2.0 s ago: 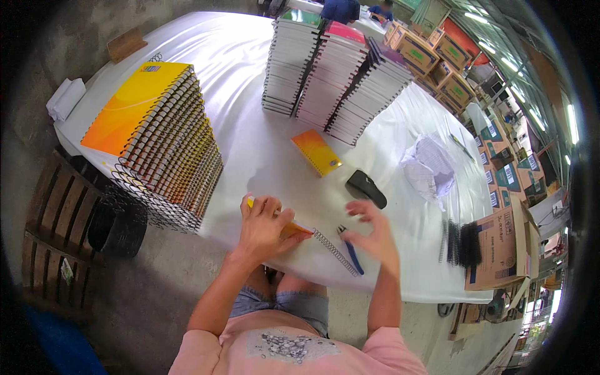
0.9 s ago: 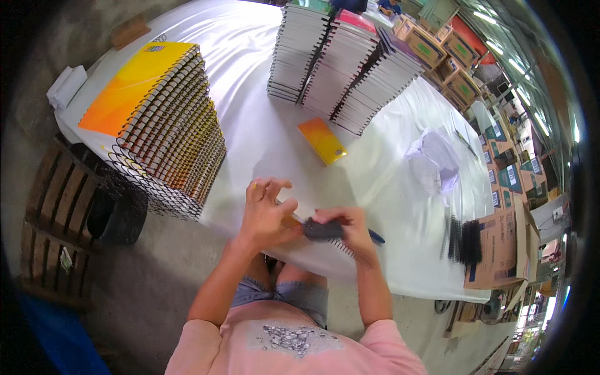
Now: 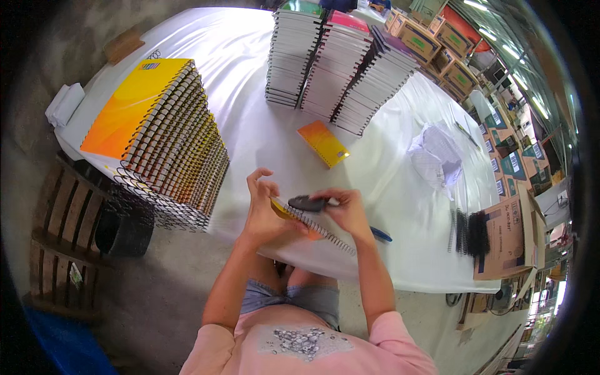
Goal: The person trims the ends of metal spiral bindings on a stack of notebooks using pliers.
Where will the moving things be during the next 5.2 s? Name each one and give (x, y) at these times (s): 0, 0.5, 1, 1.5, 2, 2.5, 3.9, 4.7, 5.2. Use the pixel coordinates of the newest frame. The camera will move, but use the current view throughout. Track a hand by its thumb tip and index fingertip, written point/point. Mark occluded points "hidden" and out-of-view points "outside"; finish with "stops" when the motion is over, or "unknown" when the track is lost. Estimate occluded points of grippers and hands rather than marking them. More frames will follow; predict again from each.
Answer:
yellow-orange notebook: (294, 219) (296, 221) (301, 217) (291, 196) (296, 196) (313, 233) (132, 99) stops
yellow-orange notebook: (323, 144) (323, 144) (323, 144) (323, 144) (323, 144) (323, 144) (319, 148) (300, 197) (281, 227)
black rubber pad: (310, 203) (303, 196) (380, 190) stops
blue-handled pliers: (375, 233) (375, 233) (366, 233) (328, 247) (316, 254) hidden hidden (372, 239) (372, 239)
black spiral coil: (322, 231) (305, 221) (309, 208) (305, 193) (307, 195) (323, 221) (107, 88) hidden hidden
left hand: (308, 231)/(276, 186) (306, 228)/(268, 190) (288, 210)/(272, 191) (287, 214)/(260, 190) (289, 221)/(262, 198) (252, 255)/(203, 234) outside/(108, 350) (283, 192)/(291, 185) (305, 230)/(288, 216)
right hand: (323, 210)/(313, 202) (304, 201)/(297, 189) (368, 228)/(380, 208) (306, 255)/(313, 229) (300, 261)/(299, 236) (361, 229)/(358, 178) (314, 158)/(331, 148) (385, 201)/(407, 180) (438, 217)/(445, 209)

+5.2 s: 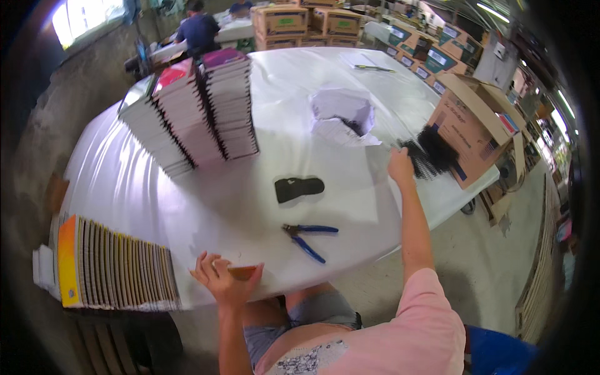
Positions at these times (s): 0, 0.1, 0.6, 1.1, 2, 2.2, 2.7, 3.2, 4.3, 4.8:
yellow-orange notebook: (234, 273) (238, 273) (241, 267) (239, 266) (245, 262) (246, 263) (245, 264) (249, 264) (251, 258) (252, 256)
black rubber pad: (298, 188) (298, 188) (298, 188) (298, 188) (292, 189) (294, 191) (269, 249) (280, 257) (244, 242) (246, 241)
black spiral coil: (399, 150) (396, 153) (275, 249) (267, 257) (291, 261) (290, 259) (289, 262) (279, 263) (265, 254) (258, 253)
left hand: (253, 264)/(227, 263) (257, 263)/(233, 263) (260, 260)/(240, 260) (261, 261)/(239, 261) (263, 264)/(240, 258) (262, 265)/(237, 261) (256, 267)/(237, 263) (260, 266)/(236, 259) (257, 258)/(218, 248) (257, 259)/(212, 249)
right hand: (389, 162)/(391, 150) (387, 156)/(388, 148) (269, 253)/(261, 246) (263, 250)/(262, 254) (305, 190)/(297, 178) (308, 199)/(301, 186) (277, 249)/(263, 250) (273, 245)/(256, 246) (255, 241)/(242, 239) (244, 244)/(230, 243)

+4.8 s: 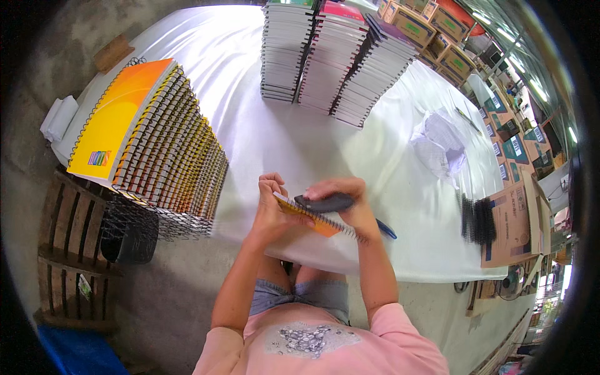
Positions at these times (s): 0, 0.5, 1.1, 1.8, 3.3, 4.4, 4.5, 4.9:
yellow-orange notebook: (307, 217) (303, 215) (313, 209) (308, 212) (321, 229) (316, 212) (314, 206) (309, 204)
black rubber pad: (325, 202) (315, 205) (338, 172) (332, 168) (305, 210) (373, 173) stops
blue-handled pliers: (382, 228) (382, 228) (382, 228) (382, 228) (382, 228) (341, 236) (331, 233) (328, 231)
black spiral coil: (324, 219) (332, 224) (326, 202) (351, 201) (335, 225) (325, 199) (323, 194) (323, 194)
left hand: (313, 223)/(276, 190) (313, 219)/(276, 189) (303, 207)/(278, 190) (296, 210)/(286, 204) (296, 220)/(288, 211) (294, 205)/(257, 176) (300, 207)/(256, 174) (301, 213)/(245, 182)
right hand: (318, 203)/(307, 195) (322, 207)/(309, 201) (346, 182)/(338, 166) (297, 214)/(301, 209) (324, 206)/(312, 198) (334, 251)/(344, 225) (326, 252)/(333, 225) (320, 249)/(327, 221)

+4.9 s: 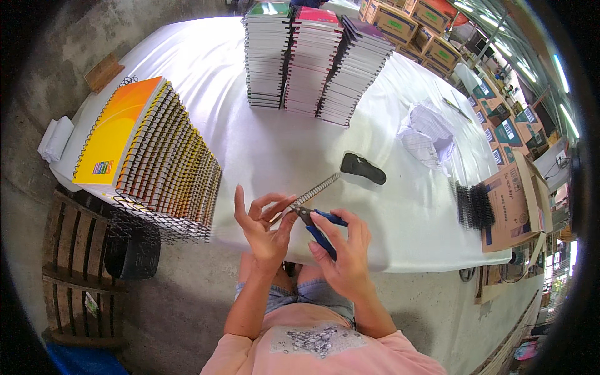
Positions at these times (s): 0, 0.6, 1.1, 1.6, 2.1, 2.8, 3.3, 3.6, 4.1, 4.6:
yellow-orange notebook: (300, 202) (292, 199) (290, 194) (298, 241) (226, 23) (130, 128) (123, 127) (123, 127) (120, 128) (91, 122)
blue-handled pliers: (318, 226) (309, 226) (307, 242) hidden hidden (367, 225) stops
black spiral coil: (312, 192) (300, 187) (298, 183) (308, 206) (197, 166) (101, 129) (145, 139) (145, 139) (130, 137) (105, 133)
stack of yellow spiral notebooks: (161, 163) (161, 163) (161, 163) (161, 163) (161, 163) (161, 163) (161, 163) (169, 164) (164, 164) (144, 166)
left hand: (292, 212)/(236, 186) (283, 213)/(227, 192) (279, 215)/(239, 216) (231, 271)/(167, 272) (76, 181)/(65, 156) (86, 177)/(86, 143) (69, 197)/(80, 156) (125, 214)/(132, 197) (177, 208)/(159, 203) (189, 201)/(171, 187)
right hand: (313, 245)/(316, 216) (306, 245)/(306, 218) (313, 256)/(309, 227) (364, 221)/(362, 163) outside (159, 67)/(158, 78) (167, 74)/(166, 74) (225, 166)/(217, 153) (230, 192)/(227, 179) (223, 215)/(225, 175)

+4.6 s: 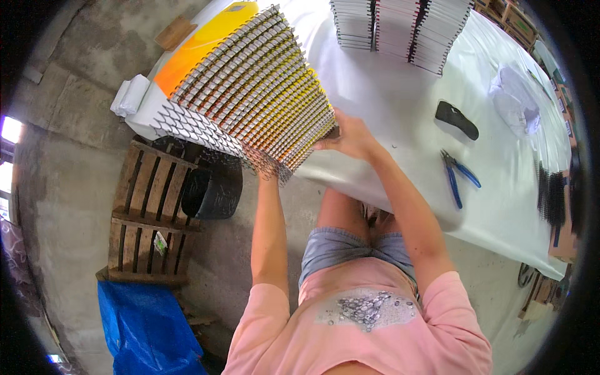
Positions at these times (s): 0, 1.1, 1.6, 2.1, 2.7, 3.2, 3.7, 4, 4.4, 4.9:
blue-handled pliers: (457, 172) (458, 180) (340, 180) (328, 172) (331, 169) (329, 166) (328, 166) (324, 168) (332, 165) (326, 164)
stack of yellow spiral notebooks: (251, 94) (270, 94) stops
bunch of black coil offcuts: hidden hidden hidden hidden (295, 173) (291, 175) (291, 174) (290, 172) (295, 187) (285, 171)
left hand: (292, 136)/(274, 121) (307, 166)/(288, 158) (297, 169)/(293, 167) (294, 169)/(294, 171) (299, 172)/(298, 177) (297, 175)/(293, 170) (294, 175)/(291, 167) (290, 172)/(292, 167) (278, 178)/(287, 171) (280, 170)/(283, 164)
right hand: (328, 146)/(334, 109) (454, 189)/(471, 169) (342, 197)/(343, 171) (332, 187)/(332, 164) (335, 182)/(333, 158) (336, 180)/(336, 159) (333, 181)/(332, 156) (331, 183)/(331, 164) (337, 179)/(335, 153) (330, 179)/(328, 157)

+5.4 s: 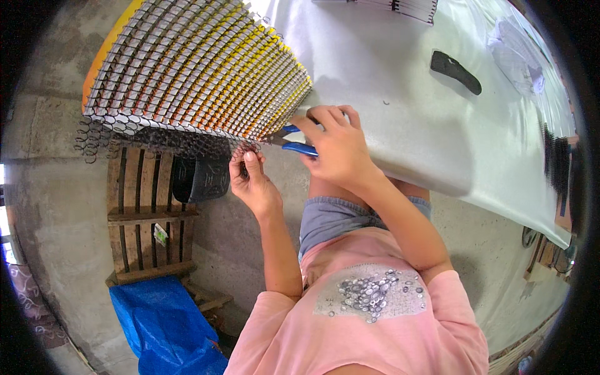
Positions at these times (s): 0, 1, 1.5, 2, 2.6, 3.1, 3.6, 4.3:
blue-handled pliers: (292, 141) (289, 140) (284, 142) (284, 137) (280, 142) (274, 141) stops
bunch of black coil offcuts: (246, 160) (248, 158) (244, 156) (247, 162) (230, 162) (228, 165) (247, 172) (223, 163)
left hand: (246, 153)/(247, 149) (245, 157)/(240, 146) (240, 155)/(241, 145) (228, 163)/(237, 144) (237, 151)/(228, 146) (239, 152)/(231, 146) (229, 170)/(237, 152) (223, 148)/(224, 147)
right hand: (305, 150)/(296, 122) (301, 152)/(292, 121) (298, 156)/(289, 129) (298, 150)/(288, 116) (301, 160)/(288, 132) (289, 154)/(278, 124) (288, 149)/(276, 114) (285, 155)/(277, 129)

